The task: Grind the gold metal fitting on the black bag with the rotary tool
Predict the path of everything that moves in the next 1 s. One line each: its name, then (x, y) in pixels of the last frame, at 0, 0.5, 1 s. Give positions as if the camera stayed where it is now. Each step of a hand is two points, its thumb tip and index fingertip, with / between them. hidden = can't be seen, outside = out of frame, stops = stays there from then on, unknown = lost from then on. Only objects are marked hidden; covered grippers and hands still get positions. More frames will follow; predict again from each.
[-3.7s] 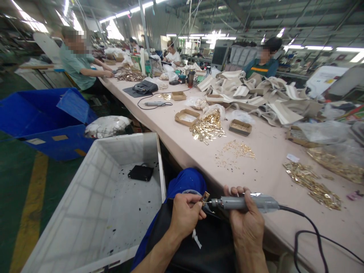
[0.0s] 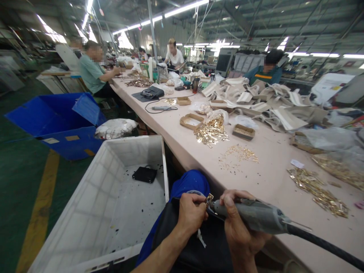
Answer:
gray corded rotary tool: (250, 214) (245, 213) (246, 222)
gold metal fitting: (209, 199) (209, 199) (208, 209)
right hand: (227, 197)/(231, 199) (223, 200)/(228, 200) (223, 212)/(228, 207)

